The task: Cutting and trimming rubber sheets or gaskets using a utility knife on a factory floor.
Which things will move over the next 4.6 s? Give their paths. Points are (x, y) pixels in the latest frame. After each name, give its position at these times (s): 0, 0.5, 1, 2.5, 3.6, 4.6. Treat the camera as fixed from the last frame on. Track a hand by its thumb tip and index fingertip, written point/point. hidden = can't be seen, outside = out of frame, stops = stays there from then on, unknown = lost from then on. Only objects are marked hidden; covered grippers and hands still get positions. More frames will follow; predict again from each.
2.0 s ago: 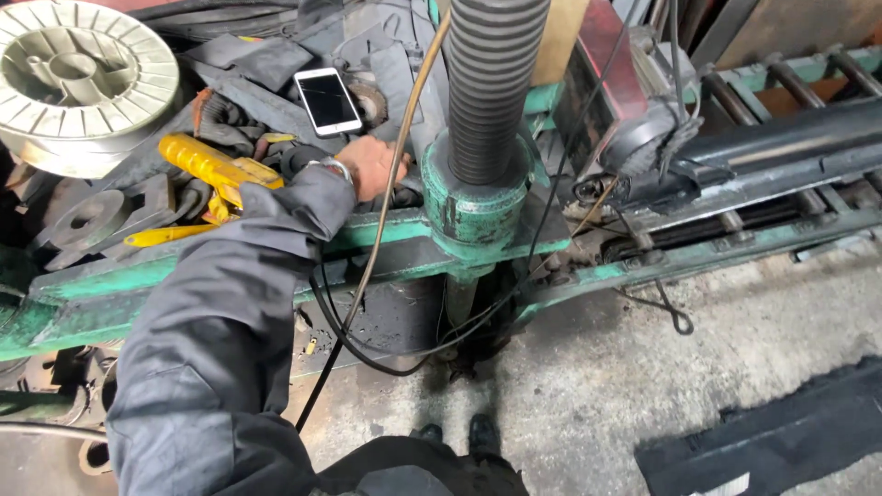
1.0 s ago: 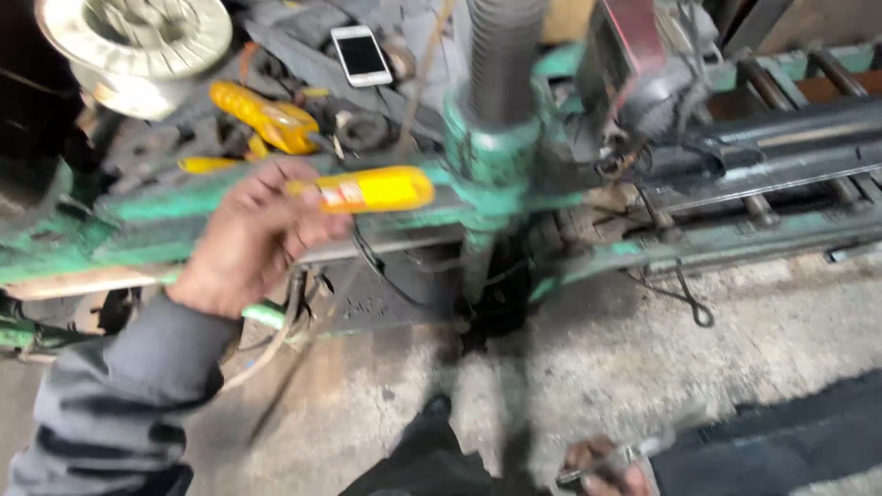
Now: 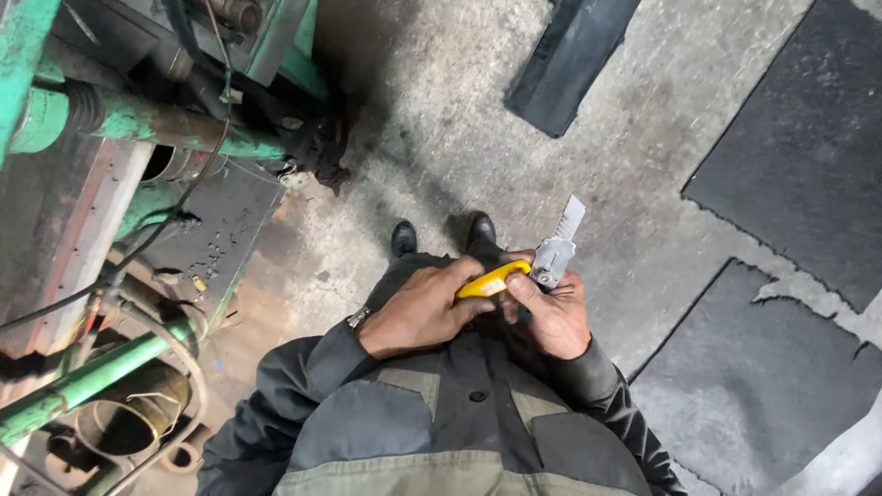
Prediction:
yellow blade case: (485, 284) (474, 286) (473, 275) (466, 275) (457, 280) (454, 283)
yellow blade case cap: (504, 276) (574, 276) (526, 307) (499, 297) (518, 312) (519, 316)
metal utility knife: (553, 259) (632, 254) (553, 251) (515, 251) (519, 273) (516, 274)
left hand: (488, 307)/(479, 277) (476, 309)/(483, 278) (456, 299)/(472, 255) (440, 293)/(455, 275) (439, 289)/(454, 269) (451, 297)/(449, 273)
right hand: (512, 279)/(506, 261) (604, 255)/(582, 254) (525, 271)/(518, 256) (490, 267)/(483, 261) (493, 287)/(487, 283) (486, 289)/(481, 276)

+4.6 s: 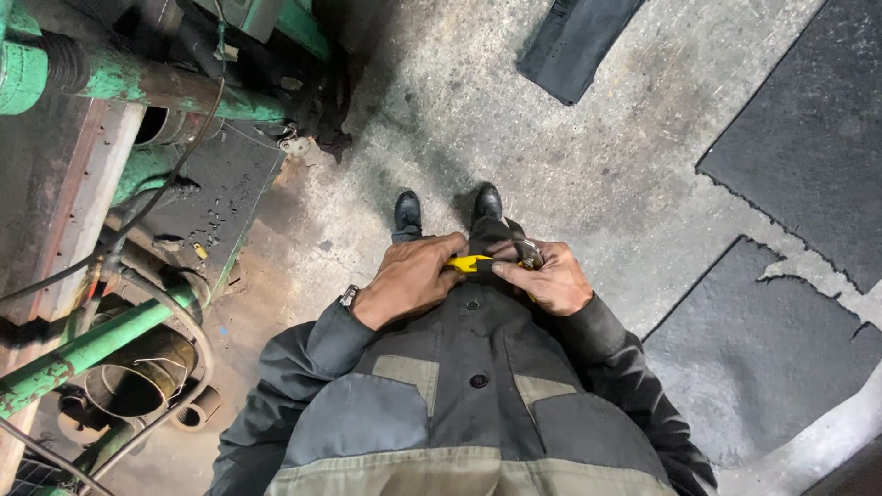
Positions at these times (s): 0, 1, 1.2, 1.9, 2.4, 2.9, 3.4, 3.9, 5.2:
yellow blade case: (464, 263) (452, 239) (480, 252) (453, 232) (399, 216) (425, 266) (402, 269) (355, 231) (421, 224)
yellow blade case cap: (531, 296) (556, 294) (556, 297) (529, 280) (555, 278) (592, 299) (606, 307) (601, 292) (576, 223)
metal utility knife: (528, 254) (561, 252) (552, 255) (545, 230) (582, 237) (657, 277) (676, 282) (668, 255) (637, 173)
snap-off spare blade: (487, 269) (493, 272) (501, 277) (508, 244) (504, 252) (511, 271) (503, 296) (494, 320) (385, 252)
stack of snap-off spare blades: hidden hidden hidden (487, 247) (447, 217) (445, 223) (441, 231) (389, 198) (457, 212)
left hand: (461, 277)/(459, 253) (473, 263)/(468, 233) (488, 284)/(483, 254) (481, 254)/(475, 251) (434, 232)/(431, 230) (421, 253)/(422, 232) (422, 253)/(414, 243) (377, 214)/(391, 226) (438, 227)/(430, 219)
right hand: (496, 270)/(492, 256) (527, 267)/(533, 267) (523, 274)/(531, 272) (507, 245)/(508, 243) (534, 245)/(535, 243) (591, 262)/(586, 265) (599, 270)/(593, 265) (600, 246)/(594, 245) (571, 168)/(568, 164)

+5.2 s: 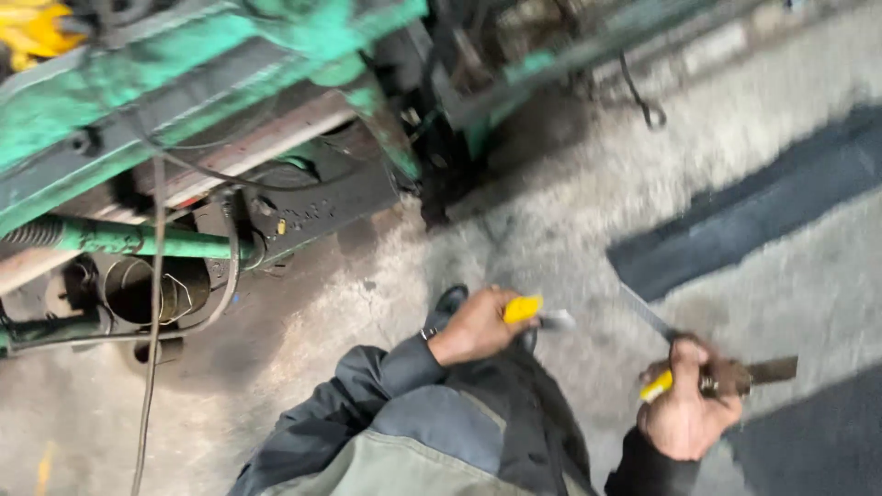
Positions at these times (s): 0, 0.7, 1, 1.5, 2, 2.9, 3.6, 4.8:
yellow blade case: (520, 310) (382, 261) (380, 257) (389, 222) (414, 226) (426, 234) (438, 234) (472, 233)
yellow blade case cap: (656, 386) (461, 44) (444, 31) (477, 131) (487, 219) (504, 214) (502, 232) (504, 219)
metal utility knife: (726, 378) outside outside (471, 64) (482, 169) (520, 157) (514, 177) (532, 175)
snap-off spare blade: (648, 313) outside outside outside outside outside outside hidden
stack of snap-off spare blades: (554, 320) (416, 250) (407, 240) (420, 228) (436, 212) (454, 202) (461, 209) (481, 209)
left hand: (534, 320)/(526, 312) (404, 262)/(394, 265) (399, 248)/(396, 257) (413, 213)/(407, 226) (435, 217)/(419, 222) (424, 244)/(414, 233) (439, 237)/(430, 231) (502, 238)/(487, 233)
right hand: (674, 343)/(672, 339) outside/(472, 0) outside (443, 87)/(443, 85) (452, 198)/(460, 197) (478, 175)/(482, 179) (477, 193)/(481, 196) (508, 189)/(509, 171)

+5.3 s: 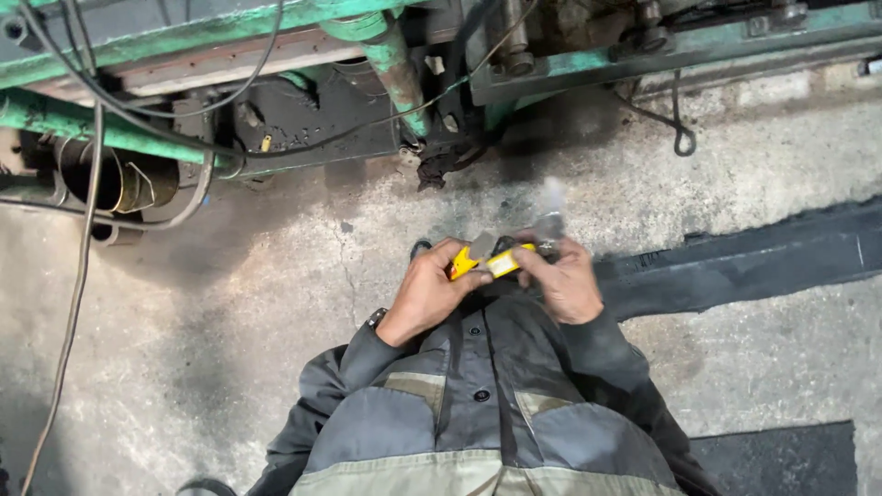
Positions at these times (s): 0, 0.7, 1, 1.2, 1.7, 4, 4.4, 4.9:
yellow blade case: (463, 263) (455, 278) (458, 277) (459, 278) (462, 277) outside outside hidden
yellow blade case cap: (509, 260) (490, 262) (476, 269) (476, 270) (474, 268) hidden outside hidden
metal utility knife: (549, 230) (554, 239) (535, 247) (533, 247) (532, 244) (588, 247) (473, 208) (443, 209)
stack of snap-off spare blades: (481, 247) (475, 268) hidden hidden hidden hidden hidden hidden
left hand: (486, 276)/(480, 259) (473, 293)/(468, 266) (472, 292)/(466, 249) (472, 297)/(461, 242) (468, 297)/(469, 256) unknown
right hand: (515, 256)/(513, 239) (517, 254)/(520, 241) (503, 261)/(505, 250) (501, 263)/(504, 252) (501, 266)/(502, 257) (574, 247)/(576, 225) (460, 223)/(502, 178) (447, 232)/(481, 204)

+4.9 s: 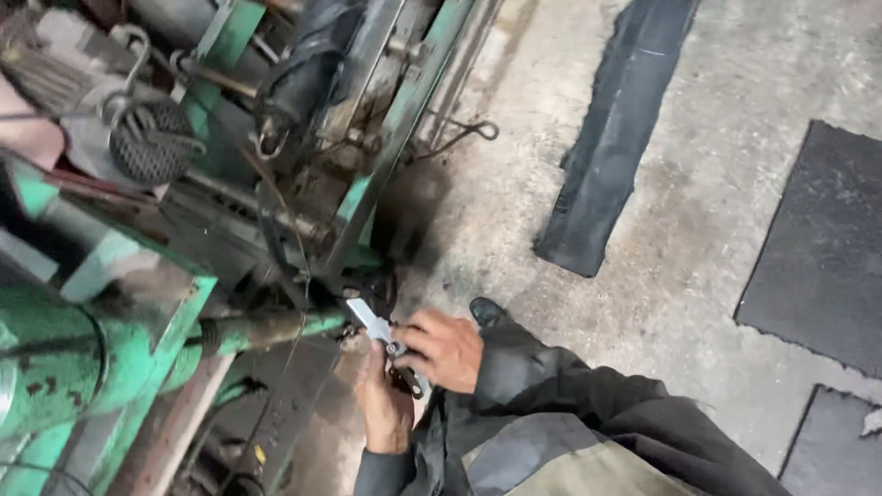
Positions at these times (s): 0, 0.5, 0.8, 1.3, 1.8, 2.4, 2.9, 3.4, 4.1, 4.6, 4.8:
metal utility knife: (390, 344) (388, 349) (388, 348) (392, 352) (395, 354) (390, 358) (390, 356) (394, 363) (395, 361) stops
left hand: (381, 348)/(394, 339) (382, 370)/(397, 357) (377, 371)/(392, 360) (380, 372)/(397, 363) (385, 375)/(406, 368) (379, 375)/(392, 362) (379, 377)/(392, 369) (385, 380)/(400, 371) (385, 378)/(400, 369) (384, 373)/(398, 360) (384, 372)/(396, 356)
right hand: (405, 358)/(400, 318) (398, 366)/(399, 349) (395, 368)/(398, 355) (398, 381)/(395, 362) (397, 384)/(403, 367) (399, 384)/(398, 370) (396, 382)/(391, 368) (394, 386)/(389, 368) (398, 378)/(406, 364) (394, 379)/(392, 366) (394, 379)/(389, 355)

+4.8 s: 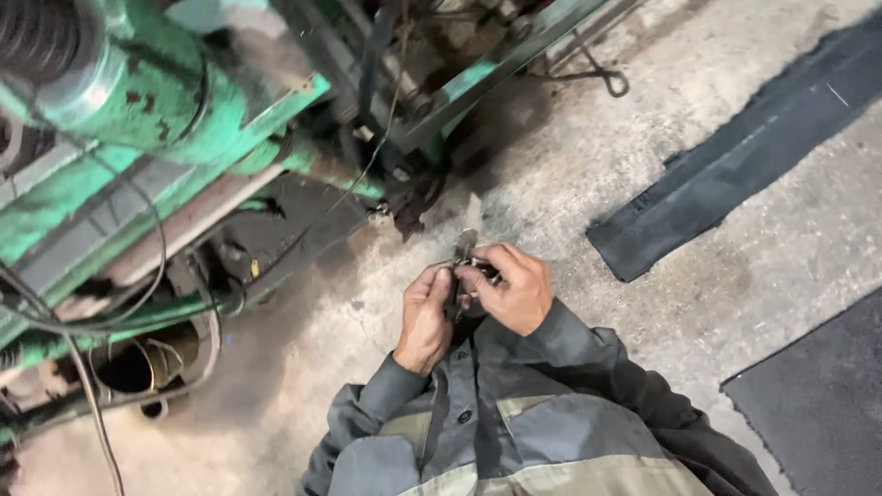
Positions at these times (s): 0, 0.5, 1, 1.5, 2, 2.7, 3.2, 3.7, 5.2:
metal utility knife: (462, 262) (459, 257) (457, 253) (461, 253) (476, 278) (483, 289) (476, 297) (474, 309) (376, 349)
left hand: (438, 272)/(454, 264) (444, 270)/(460, 265) (444, 268)/(460, 262) (445, 267)/(462, 261) (453, 272)/(472, 270) (478, 287)/(492, 286) (459, 278)/(487, 278) (458, 293)/(484, 292) (354, 339)/(372, 336)
right hand: (458, 283)/(466, 260) (459, 271)/(471, 255) (457, 268)/(463, 258) (462, 271)/(464, 259) (508, 237)/(495, 221) (486, 243)/(473, 254) (480, 239)/(466, 254) (482, 245)/(467, 258) outside

